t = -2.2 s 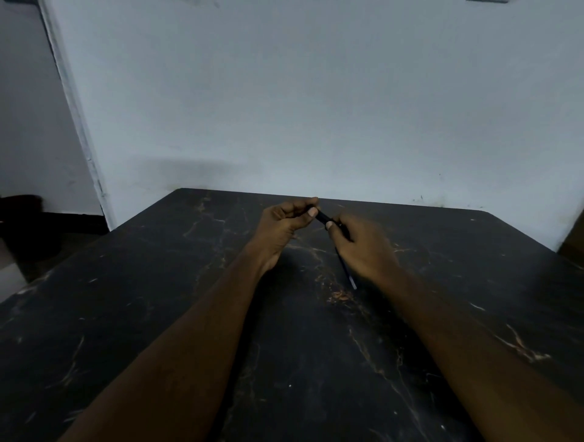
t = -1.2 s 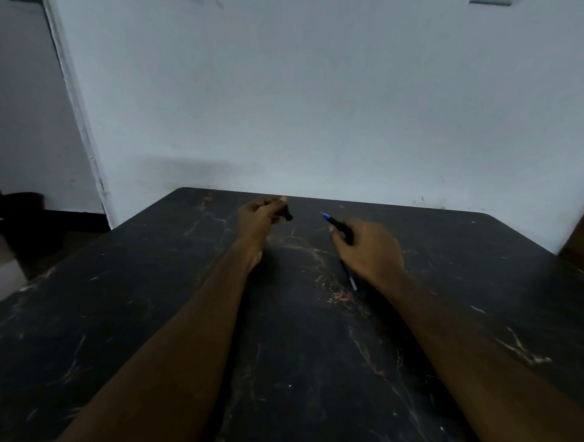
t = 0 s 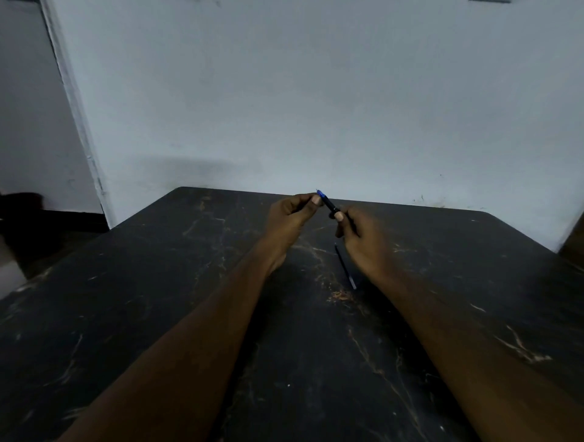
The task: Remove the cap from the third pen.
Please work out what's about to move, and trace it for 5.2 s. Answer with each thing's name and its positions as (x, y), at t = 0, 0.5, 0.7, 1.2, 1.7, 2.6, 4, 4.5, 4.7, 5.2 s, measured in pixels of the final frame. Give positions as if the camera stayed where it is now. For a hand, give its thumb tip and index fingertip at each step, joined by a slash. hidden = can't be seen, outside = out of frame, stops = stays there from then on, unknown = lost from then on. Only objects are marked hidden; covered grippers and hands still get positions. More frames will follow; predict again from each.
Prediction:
black pen grip with blue tip: (326, 200) (322, 208) (322, 206) (323, 207) (321, 207) (323, 207) (321, 208) (321, 209) (312, 204) (292, 207)
left hand: (319, 199)/(321, 198) (316, 195)/(322, 192) (316, 193)/(321, 193) (319, 199)/(321, 192) (315, 192)/(318, 196) (316, 196)/(319, 200) (320, 193)/(321, 202) (316, 193)/(315, 205) (307, 189)/(307, 200) (288, 190)/(289, 200)
right hand: (339, 213)/(335, 227) (330, 214)/(323, 227) (328, 215)/(327, 230) (335, 215)/(335, 235) (335, 216)/(333, 235) (337, 216)/(335, 235) (333, 218)/(330, 227) (334, 218)/(332, 227) (334, 221)/(329, 207) (338, 218)/(337, 220)

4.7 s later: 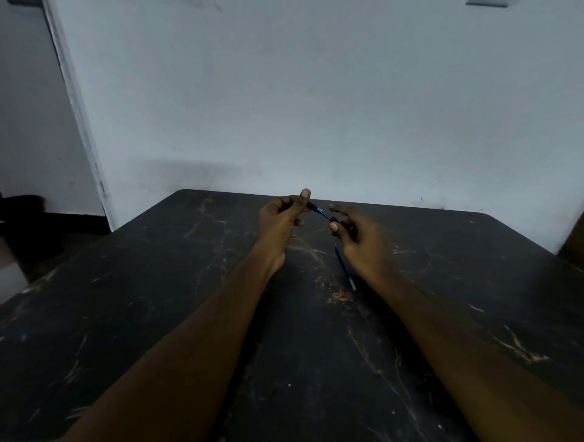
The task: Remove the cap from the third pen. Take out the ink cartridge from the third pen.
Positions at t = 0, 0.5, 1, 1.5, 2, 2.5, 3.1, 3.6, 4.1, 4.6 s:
black pen barrel: (346, 227) (350, 226) (354, 224) (355, 225) (357, 224) (357, 224) (356, 225) (355, 225) (348, 229) (349, 232)
black pen grip with blue tip: (312, 206) (292, 209) (291, 228) (291, 245) (293, 246) stops
blue ink cartridge: (326, 216) (330, 213) (336, 205) (336, 207) (337, 205) (337, 206) (336, 209) (334, 210) (328, 216) (299, 205)
left hand: (307, 192)/(308, 203) (289, 193)/(290, 202) (305, 229)/(293, 224) (294, 235)/(291, 230) (291, 236)/(290, 236) (284, 232)/(290, 227) (300, 239)/(301, 238) (297, 221)/(299, 228) (322, 208)/(322, 212) (267, 189)/(273, 192)
right hand: (334, 223)/(329, 209) (338, 220)/(337, 222) (343, 215)/(344, 226) (343, 215)/(342, 227) (346, 214)/(345, 227) (345, 215)/(345, 229) (344, 216)/(344, 232) (343, 217)/(343, 230) (335, 220)/(332, 229) (334, 228)/(338, 231)

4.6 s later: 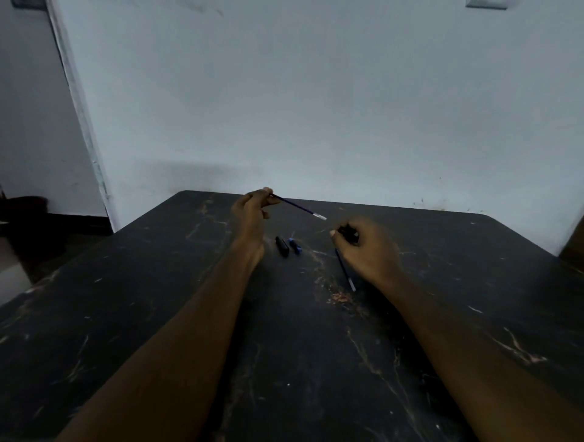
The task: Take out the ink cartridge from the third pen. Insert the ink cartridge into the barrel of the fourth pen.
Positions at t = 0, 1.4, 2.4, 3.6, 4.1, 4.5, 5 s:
black pen barrel: (349, 233) (397, 239) (352, 242) (353, 227) (355, 224) (354, 231) (347, 230)
blue ink cartridge: (299, 207) (385, 246) hidden hidden hidden hidden hidden
blue ink cartridge: (346, 271) (346, 271) (345, 269) (321, 223) (307, 210) (311, 213) (320, 217)
left hand: (267, 191)/(274, 194) (315, 219)/(311, 222) (314, 219)/(311, 224) (300, 196)/(304, 205) (276, 193)/(281, 198) (280, 192)/(286, 201) (311, 203)/(313, 206)
right hand: (334, 230)/(338, 233) (382, 244)/(389, 247) (339, 248)/(355, 252) (331, 217)/(338, 237) (345, 222)/(347, 228) (341, 229)/(340, 226) (333, 228)/(335, 223)

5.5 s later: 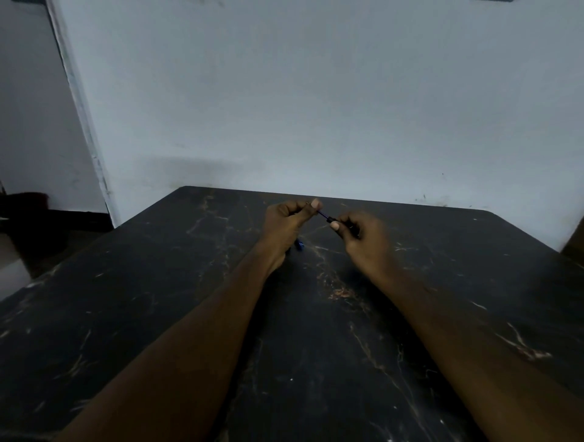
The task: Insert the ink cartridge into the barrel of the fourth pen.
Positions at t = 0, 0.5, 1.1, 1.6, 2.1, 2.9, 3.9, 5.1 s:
black pen grip with blue tip: (298, 244) (298, 244) (301, 240) (304, 210) (300, 199) (307, 204) (321, 209) (323, 208)
blue ink cartridge: (323, 215) (327, 206) (327, 204) (328, 204) (320, 211) (323, 215) hidden hidden
left hand: (316, 202)/(319, 208) (302, 204)/(296, 219) (319, 239)/(296, 238) (305, 202)/(305, 207) (298, 186)/(296, 192) (309, 193)/(303, 197) (321, 210)/(321, 203) (313, 194)/(314, 203)
right hand: (333, 223)/(336, 229) (341, 216)/(341, 225) (344, 216)/(343, 224) (342, 217)/(342, 222) (333, 224)/(338, 225) (332, 229)/(339, 223) (338, 219)/(338, 220) (336, 219)/(338, 217)

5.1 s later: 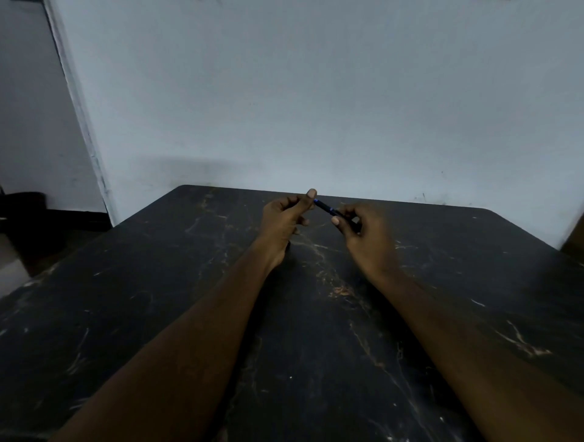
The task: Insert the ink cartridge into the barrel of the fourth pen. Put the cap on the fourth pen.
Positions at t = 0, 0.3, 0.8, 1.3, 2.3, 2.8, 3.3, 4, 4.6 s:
black pen cap: (286, 245) (286, 245) (286, 245) (286, 245) (286, 245) (286, 245) (286, 245) (291, 216) (293, 199)
black pen barrel: (349, 221) (351, 222) (349, 222) (348, 221) (348, 222) (346, 222) (342, 222) (376, 215) (350, 224)
black pen grip with blue tip: (322, 206) (323, 207) (322, 209) (323, 209) (322, 212) (322, 209) (315, 205) (354, 193) (323, 211)
left hand: (312, 192)/(313, 201) (314, 199)/(317, 198) (315, 200)/(316, 207) (317, 197)/(319, 208) (316, 201)/(318, 207) (317, 197)/(317, 208) (298, 184)/(305, 198) (297, 217)/(293, 222) (293, 190)/(304, 202)
right hand: (335, 217)/(337, 215) (337, 214)/(338, 220) (335, 216)/(337, 219) (333, 219)/(337, 217) (335, 216)/(334, 228) (331, 219)/(336, 222) (331, 216)/(331, 221) (366, 207)/(368, 207) (338, 221)/(341, 218)

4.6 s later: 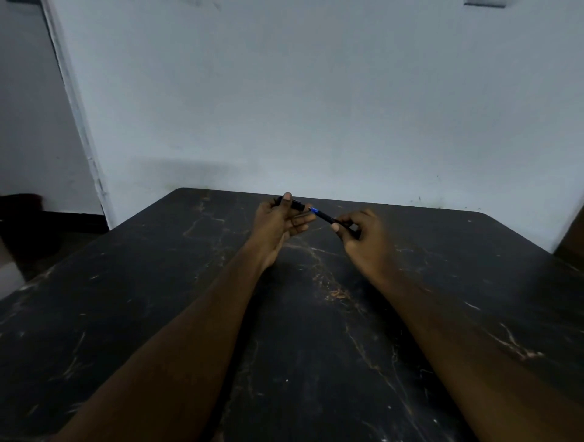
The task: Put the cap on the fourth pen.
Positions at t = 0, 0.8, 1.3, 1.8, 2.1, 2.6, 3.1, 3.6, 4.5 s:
black pen cap: (290, 203) (309, 205) (312, 213) (311, 215) (312, 209) (301, 228) (303, 245) hidden hidden
black pen barrel: (346, 228) (343, 226) (341, 229) (338, 229) (342, 224) (314, 259) (311, 265) stops
black capped pen: hidden hidden hidden hidden hidden (356, 252) (343, 256) (325, 262) (314, 259)
left hand: (290, 194)/(301, 205) (308, 196)/(306, 194) (306, 200)/(307, 207) (307, 203)/(308, 211) (312, 208)/(309, 202) (304, 222)/(302, 210) (304, 231)/(304, 229) (313, 232)/(308, 230) (314, 239)/(314, 228)
right hand: (334, 225)/(337, 221) (328, 219)/(327, 221) (325, 223)/(328, 233) (323, 222)/(328, 236) (328, 219)/(333, 233) (358, 236)/(362, 240) (338, 246)/(344, 253) (321, 245)/(328, 260) (359, 251)/(362, 261)

